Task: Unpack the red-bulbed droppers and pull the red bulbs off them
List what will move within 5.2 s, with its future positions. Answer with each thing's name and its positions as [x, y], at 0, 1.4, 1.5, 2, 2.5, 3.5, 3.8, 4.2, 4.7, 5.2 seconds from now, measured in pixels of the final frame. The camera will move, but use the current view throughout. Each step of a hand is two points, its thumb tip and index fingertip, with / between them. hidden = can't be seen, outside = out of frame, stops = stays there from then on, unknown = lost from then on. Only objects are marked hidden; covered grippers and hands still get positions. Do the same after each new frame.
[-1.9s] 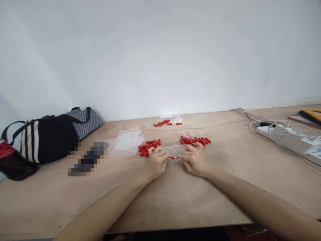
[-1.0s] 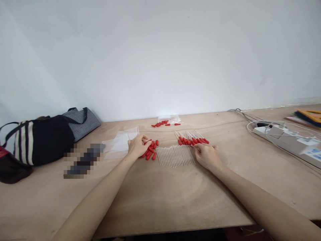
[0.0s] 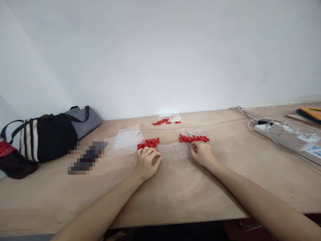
red rubber bulb: hidden [202, 137] [201, 140] [168, 146] [169, 155] [143, 151] [147, 153] hidden hidden hidden
clear glass dropper tube: hidden [197, 133] [195, 134] [174, 138] [175, 155] [199, 147] [195, 151] [195, 152] hidden hidden
red rubber bulb: hidden hidden hidden hidden hidden hidden hidden hidden [199, 141] [180, 144]
left hand: [160, 157]/[160, 159] [161, 155]/[161, 157] [164, 152]/[165, 153] [171, 148]/[172, 148] [170, 155]/[167, 157] [145, 153]/[146, 150] [152, 153]/[149, 153] [155, 157]/[153, 154] [157, 158]/[155, 157] [172, 147]/[174, 147]
right hand: [193, 149]/[190, 149] [197, 135]/[197, 139] [194, 136]/[193, 140] [181, 148]/[180, 147] [177, 154]/[177, 155] [202, 150]/[198, 148] [198, 148]/[195, 148] [196, 148]/[193, 149] [195, 141]/[196, 141] [183, 148]/[181, 147]

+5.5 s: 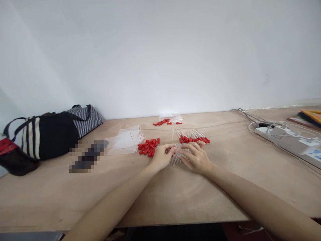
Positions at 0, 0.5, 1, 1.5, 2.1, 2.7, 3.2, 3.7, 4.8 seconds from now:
red rubber bulb: [173, 151] [170, 159] [171, 159] [140, 154] [139, 152] hidden hidden hidden hidden
clear glass dropper tube: [173, 137] [178, 159] [177, 159] [201, 148] [197, 152] [196, 154] hidden hidden hidden
red rubber bulb: hidden hidden hidden hidden hidden hidden [203, 142] [191, 139] [170, 161]
clear glass dropper tube: hidden hidden hidden hidden hidden hidden hidden [188, 132] [176, 161]
left hand: [176, 148]/[178, 149] [175, 160]/[173, 159] [169, 157]/[167, 161] [142, 155]/[144, 151] [145, 151]/[141, 151] [151, 157]/[152, 158] [166, 157]/[165, 159] [173, 151]/[174, 155] [171, 161]/[167, 164]
right hand: [180, 156]/[178, 152] [181, 156]/[177, 157] [182, 158]/[181, 159] [204, 152]/[200, 148] [199, 151]/[195, 149] [197, 151]/[193, 149] [202, 144]/[197, 141] [193, 144]/[189, 142] [178, 159]/[177, 160]

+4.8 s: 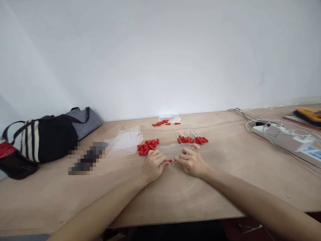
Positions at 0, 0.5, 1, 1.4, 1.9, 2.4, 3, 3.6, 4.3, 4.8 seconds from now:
red rubber bulb: [169, 161] [162, 157] [144, 146] [147, 150] hidden hidden hidden hidden hidden hidden
clear glass dropper tube: [175, 161] [178, 157] [186, 149] [183, 152] hidden hidden hidden hidden hidden hidden
red rubber bulb: hidden hidden hidden hidden hidden [192, 142] [175, 148] [165, 157] [150, 152] [138, 139]
clear glass dropper tube: hidden hidden hidden hidden hidden hidden [167, 140] [173, 155] [190, 151] [189, 142]
left hand: [170, 161]/[166, 164] [164, 157]/[163, 161] [146, 146]/[147, 142] [152, 149]/[151, 148] [155, 152]/[155, 154] [156, 153]/[156, 155] [169, 150]/[171, 150] [169, 157]/[167, 159] [154, 151]/[154, 155] [139, 142]/[137, 139]
right hand: [177, 159]/[176, 160] [182, 157]/[179, 158] [187, 147]/[183, 147] [186, 150]/[182, 146] [184, 152]/[182, 148] [188, 141]/[191, 143] [177, 151]/[176, 150] [176, 155]/[173, 151] [187, 150]/[185, 151] [192, 143]/[191, 144]

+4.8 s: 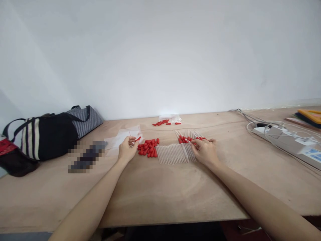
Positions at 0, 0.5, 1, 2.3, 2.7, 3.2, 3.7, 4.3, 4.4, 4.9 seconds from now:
clear glass dropper tube: [189, 142] [190, 150] [187, 153] hidden hidden hidden hidden hidden hidden hidden
red rubber bulb: hidden hidden hidden [175, 148] [162, 153] [166, 158] [149, 145] [140, 144] [137, 144] [140, 147]
clear glass dropper tube: hidden hidden hidden [171, 137] [171, 151] [173, 158] [181, 140] [178, 149] [177, 152] hidden
left hand: [139, 141]/[137, 138] [141, 142]/[141, 141] [159, 159]/[160, 162] [173, 146]/[176, 150] [164, 153]/[165, 154] [167, 158]/[166, 161] [148, 146]/[150, 145] [143, 144]/[141, 142] [142, 142]/[140, 142] [145, 143]/[147, 145]
right hand: [193, 143]/[191, 144] [191, 147]/[190, 149] [189, 150]/[185, 149] [173, 149]/[174, 151] [177, 154]/[175, 150] [175, 157]/[173, 159] [185, 145]/[180, 142] [180, 151]/[179, 152] [180, 152]/[179, 152] [185, 141]/[184, 143]

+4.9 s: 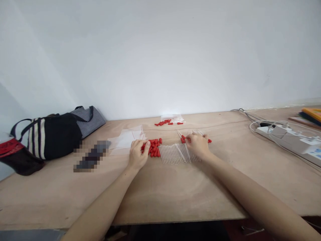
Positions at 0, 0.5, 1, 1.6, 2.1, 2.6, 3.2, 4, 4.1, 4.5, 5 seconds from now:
red-bulbed glass dropper: hidden hidden hidden [184, 140] [177, 148] [176, 153] [177, 157] [165, 149] [165, 148] [166, 148] [176, 153]
left hand: [148, 143]/[150, 145] [162, 155]/[163, 156] [162, 155]/[163, 157] [161, 155]/[163, 157] [181, 158]/[177, 151] [175, 155]/[177, 152] [176, 157]/[176, 160] [165, 150]/[169, 149] [163, 150]/[167, 146] [165, 151]/[164, 146] [174, 156]/[173, 153]
right hand: [187, 140]/[186, 143] [194, 141]/[188, 143] [192, 139]/[190, 143] [182, 135]/[185, 138] [179, 147]/[179, 153] [184, 151]/[181, 148] [184, 156]/[181, 157] [190, 141]/[187, 143] [187, 142]/[185, 147] [185, 149]/[181, 149] [177, 154]/[178, 153]

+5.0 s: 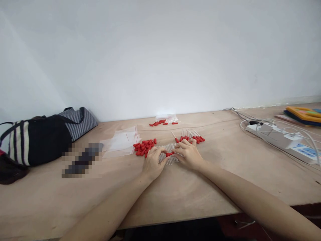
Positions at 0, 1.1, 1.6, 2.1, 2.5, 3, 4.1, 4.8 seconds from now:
red-bulbed glass dropper: [170, 154] [194, 146] stops
red rubber bulb: [177, 141] [176, 140] [170, 147] [160, 156] [165, 157] [166, 160] [139, 146] hidden
clear glass dropper tube: [173, 135] hidden [171, 125] [169, 155] [170, 156] [172, 158] [187, 149] hidden
left hand: [168, 157]/[167, 154] [177, 138]/[170, 138] [172, 130]/[171, 133] [164, 156]/[163, 153] [167, 157]/[165, 158] [168, 158]/[163, 164] [145, 144]/[143, 144] [160, 157]/[162, 157]
right hand: [172, 155]/[172, 153] [200, 141]/[200, 148] [198, 144]/[198, 146] [171, 156]/[170, 152] [176, 155]/[173, 156] [176, 159]/[175, 161] [188, 147]/[185, 146] [195, 140]/[195, 142]

